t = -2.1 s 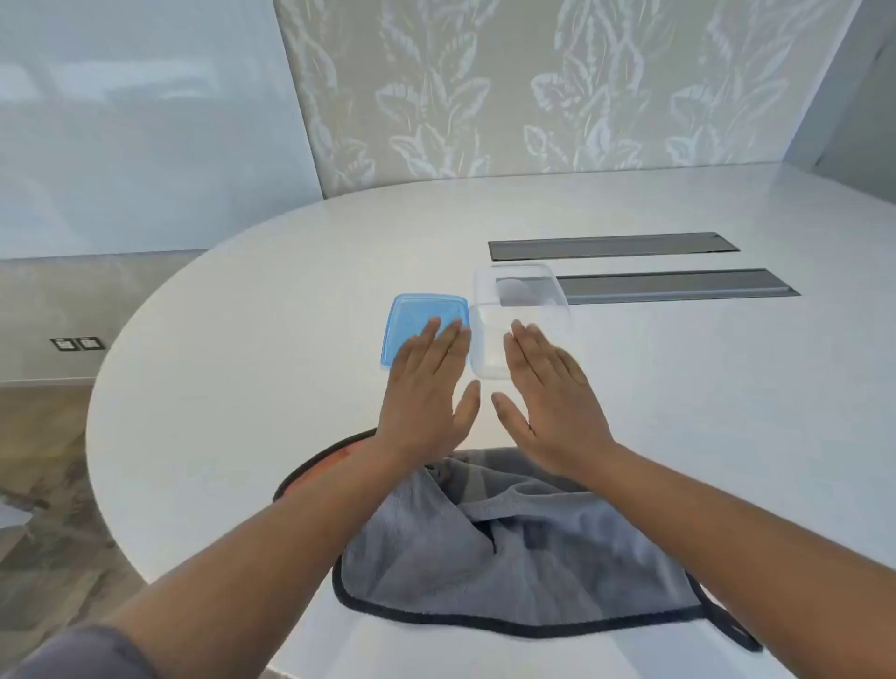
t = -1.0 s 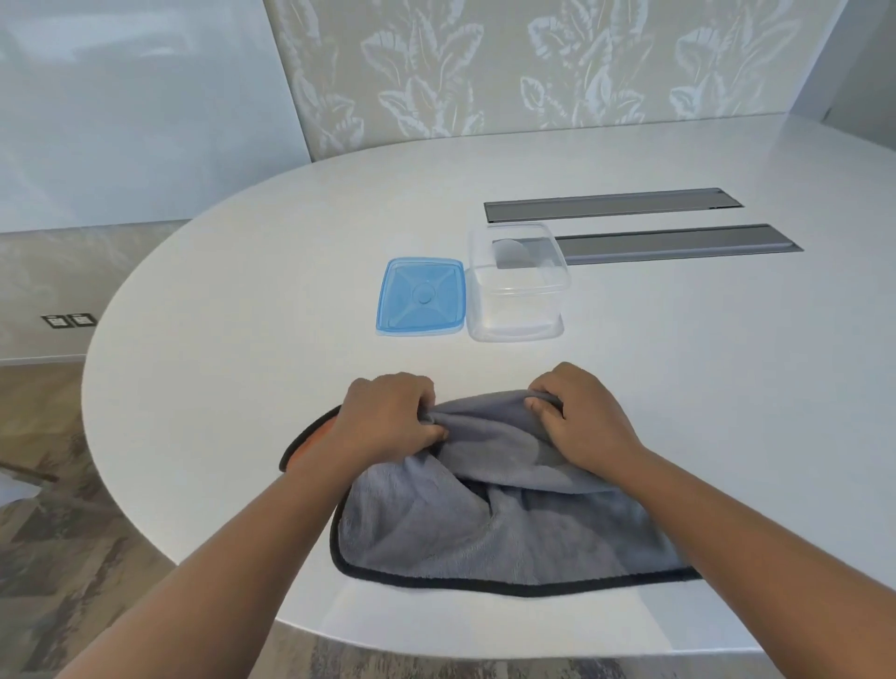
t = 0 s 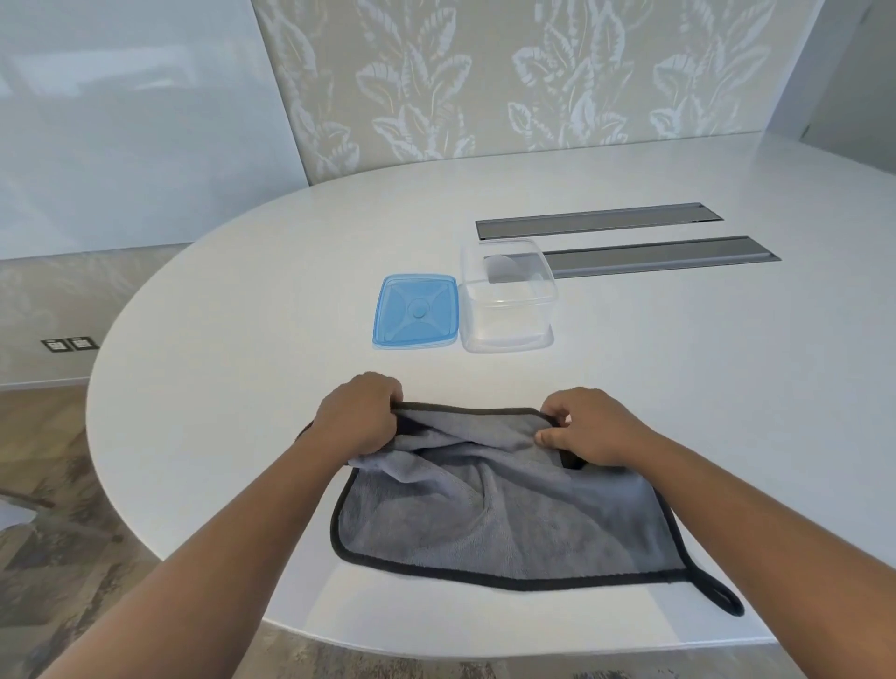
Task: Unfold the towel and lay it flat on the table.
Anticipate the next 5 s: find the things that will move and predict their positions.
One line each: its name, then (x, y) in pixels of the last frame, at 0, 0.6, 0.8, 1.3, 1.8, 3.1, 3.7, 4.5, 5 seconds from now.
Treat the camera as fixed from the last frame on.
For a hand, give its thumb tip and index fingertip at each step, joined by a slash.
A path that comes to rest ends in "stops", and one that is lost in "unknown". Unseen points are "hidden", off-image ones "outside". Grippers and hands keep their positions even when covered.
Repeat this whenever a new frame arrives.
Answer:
gray and orange towel: (497, 493) (499, 454) (499, 459) (497, 476) (497, 482) (489, 480) stops
left hand: (379, 412)/(395, 409) (463, 425)/(442, 399) (463, 436)/(451, 397) (462, 482)/(445, 403) (455, 503)/(442, 403) (483, 519)/(476, 403) (466, 535)/(476, 406) (429, 381)/(417, 377) (380, 360)/(370, 346)
right hand: (537, 438)/(553, 435) (566, 369)/(568, 345) (539, 406)/(543, 383) (527, 429)/(557, 413) (526, 417)/(568, 377) (490, 491)/(494, 398) (498, 511)/(491, 400) (532, 378)/(548, 386) (557, 354)/(554, 352)

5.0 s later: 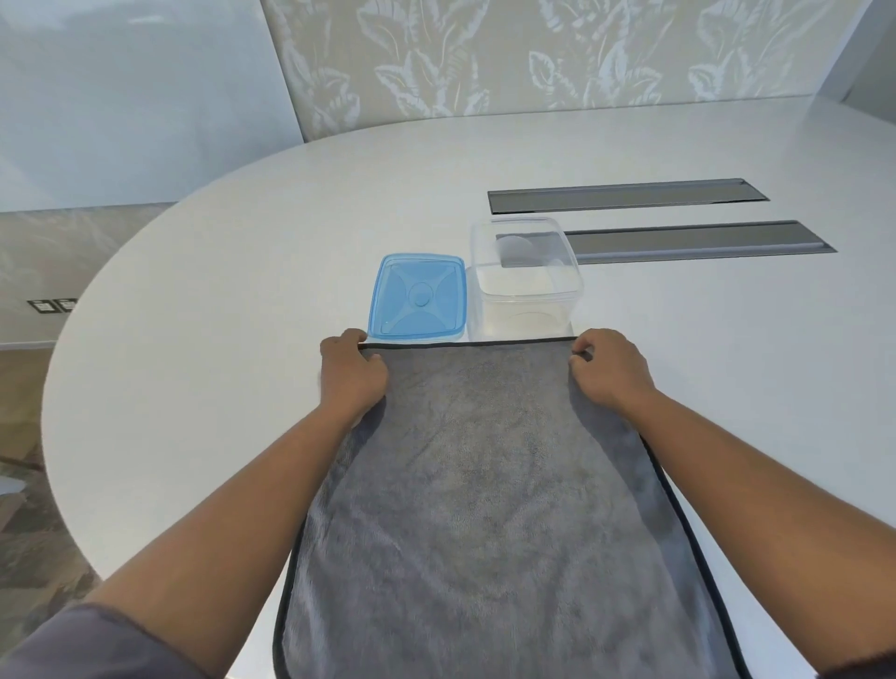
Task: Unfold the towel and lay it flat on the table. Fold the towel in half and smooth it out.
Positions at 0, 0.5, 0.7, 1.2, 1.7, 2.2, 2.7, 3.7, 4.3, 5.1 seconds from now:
gray and orange towel: (493, 507) (492, 502) (494, 499) (493, 503) (490, 453) (491, 463) (494, 466) (488, 434) (483, 430) (477, 432)
left hand: (375, 360)/(364, 340) (372, 372)/(374, 366) (368, 369)/(363, 362) (367, 356)/(356, 365) (340, 311)/(347, 349) (356, 395)/(364, 367) (356, 407)/(359, 378) (362, 408)/(348, 369) (352, 416)/(338, 374) (355, 434)/(321, 382)
right hand: (578, 359)/(575, 355) (590, 372)/(597, 377) (595, 361)/(591, 358) (602, 339)/(605, 360) (619, 307)/(618, 345) (606, 378)/(598, 371) (645, 413)/(619, 398) (607, 428)/(597, 400) (607, 427)/(603, 386) (621, 396)/(612, 396)

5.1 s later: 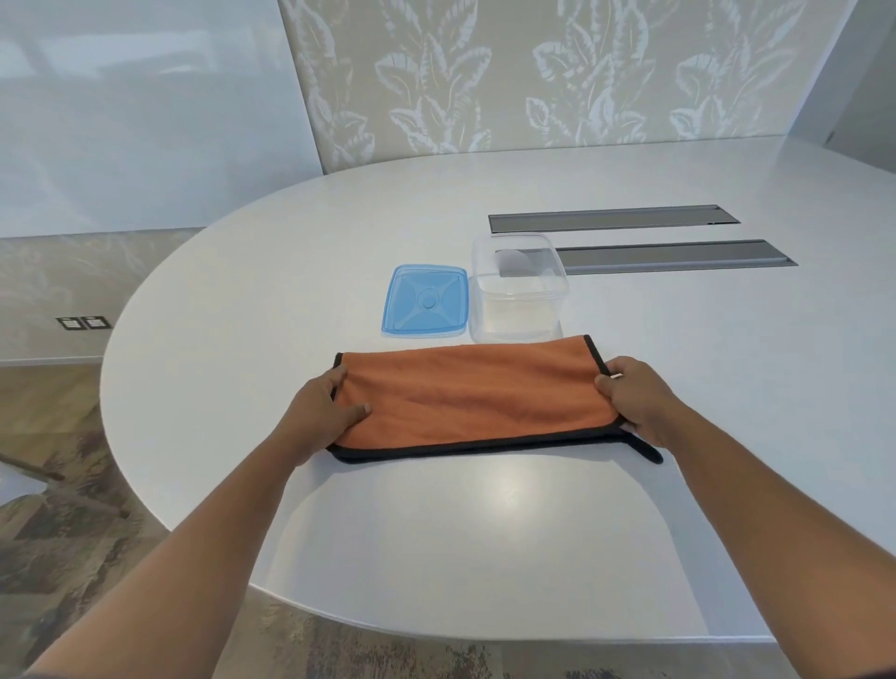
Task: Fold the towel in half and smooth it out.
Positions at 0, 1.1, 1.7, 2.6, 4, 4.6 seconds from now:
left hand: (371, 406)/(342, 365) (369, 401)/(350, 357) (330, 403)/(345, 379) (360, 396)/(365, 376) (452, 392)/(435, 360) (495, 384)/(474, 347)
right hand: (600, 376)/(592, 377) (600, 385)/(598, 375) (540, 385)/(545, 373) (588, 371)/(589, 360) (585, 365)/(590, 314) (610, 395)/(587, 333)

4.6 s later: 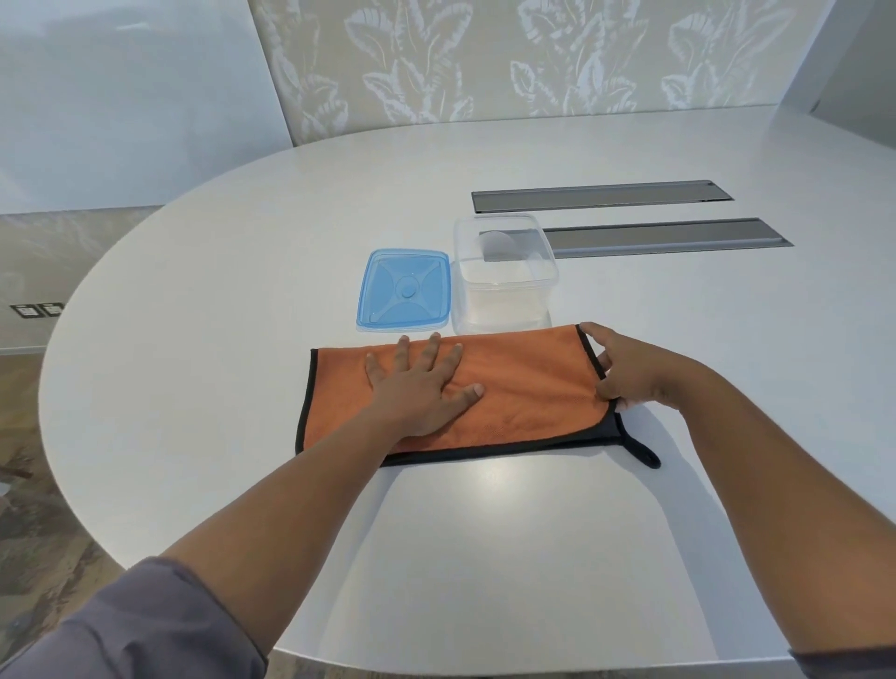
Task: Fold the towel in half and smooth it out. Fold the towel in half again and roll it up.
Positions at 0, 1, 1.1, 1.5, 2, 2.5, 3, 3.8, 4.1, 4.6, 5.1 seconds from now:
gray and orange towel: (459, 396) (459, 399) (459, 399) (459, 399) (459, 399) (459, 399) (463, 403) (453, 397) (483, 398) (518, 394) (521, 400)
left hand: (480, 385)/(458, 342) (467, 379)/(465, 344) (472, 387)/(473, 348) (466, 396)/(449, 346) (408, 384)/(382, 342) (347, 363)/(321, 350) (344, 387)/(330, 388) (345, 335)/(321, 274) (429, 307)/(398, 259) (493, 348)/(489, 334) (528, 406)/(502, 354)
right hand: (604, 394)/(578, 326) (505, 368)/(512, 335) (486, 372)/(480, 338) (496, 368)/(517, 335) (522, 368)/(553, 337) (485, 359)/(507, 322) (446, 351)/(439, 340) (423, 340)/(400, 324) (458, 308)/(437, 324) (542, 341)/(531, 349) (570, 360)/(581, 350)

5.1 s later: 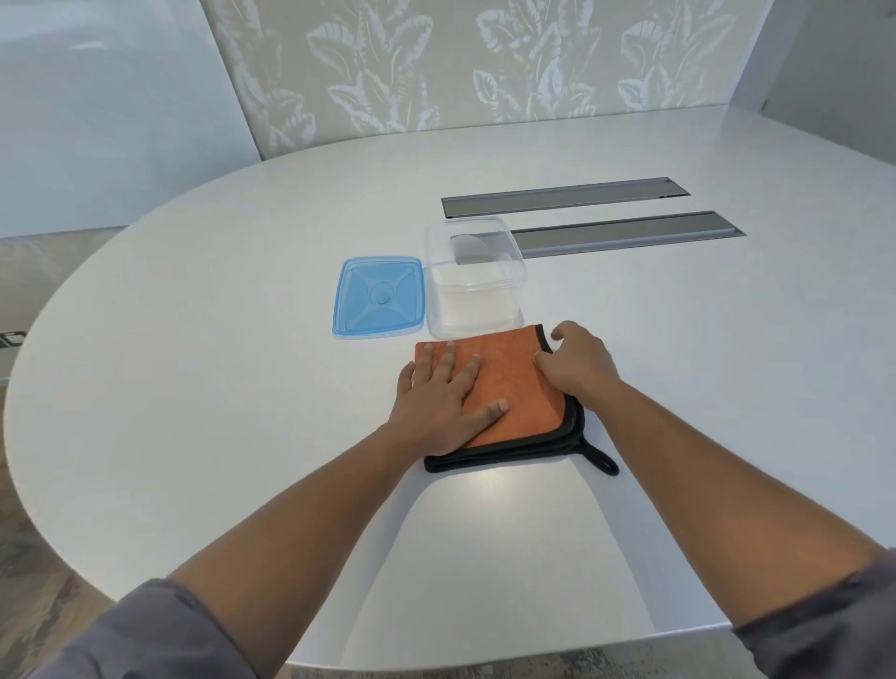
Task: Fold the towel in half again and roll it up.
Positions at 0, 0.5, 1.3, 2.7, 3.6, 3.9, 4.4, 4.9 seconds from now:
gray and orange towel: (497, 396) (490, 397) (490, 397) (431, 403) (430, 404) (447, 400) stops
left hand: (504, 401)/(477, 353) (516, 423)/(478, 352) (434, 407)/(407, 359) (389, 381)/(372, 344) (415, 368)/(422, 344) (449, 384)/(452, 339) (474, 384)/(460, 344) (480, 414)/(468, 349)
right hand: (541, 355)/(552, 344) (497, 368)/(507, 341) (436, 378)/(459, 344) (393, 340)/(416, 318) (403, 338)/(381, 338) (439, 348)/(426, 355) (457, 356)/(452, 357) (445, 362)/(457, 341)

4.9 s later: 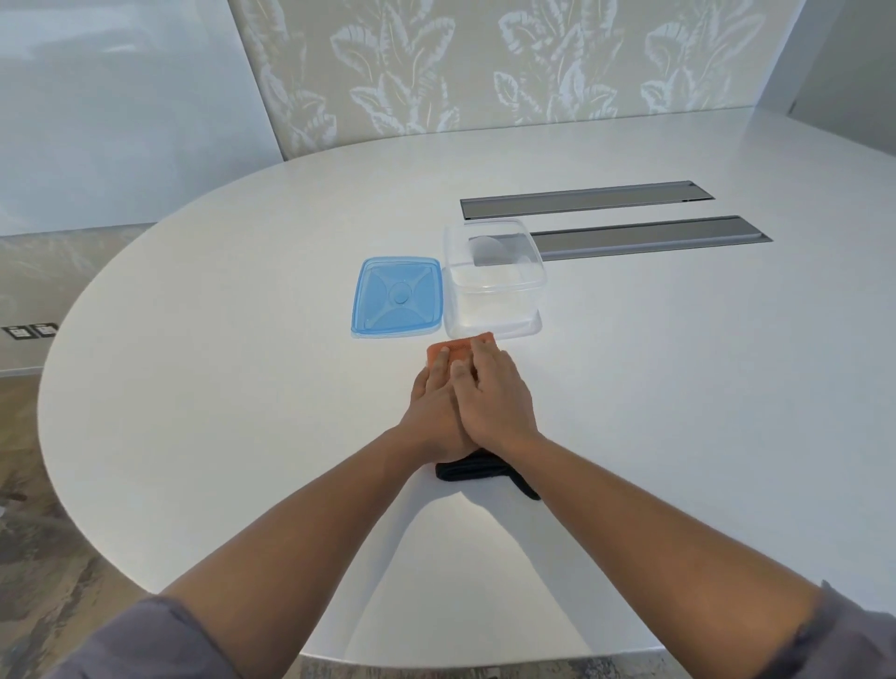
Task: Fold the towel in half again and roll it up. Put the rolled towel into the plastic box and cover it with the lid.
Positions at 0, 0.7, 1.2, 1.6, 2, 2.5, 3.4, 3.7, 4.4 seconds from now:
gray and orange towel: (470, 406) (470, 406) (469, 401) (474, 353) (479, 233) (493, 198) (491, 264) (489, 270) (491, 271)
left hand: (497, 416)/(486, 351) (480, 372)/(485, 343) (472, 355)/(463, 366) (474, 311)/(470, 313) (471, 203)/(463, 207) (477, 187)/(474, 182) (484, 264)/(473, 255) (490, 288)/(474, 258) (504, 307)/(499, 248)
right hand: (463, 363)/(475, 342) (465, 374)/(493, 351) (478, 375)/(495, 350) (492, 314)/(493, 328) (494, 208)/(500, 212) (512, 180)/(508, 177) (494, 262)/(498, 241) (503, 265)/(500, 268) (516, 258)/(524, 232)

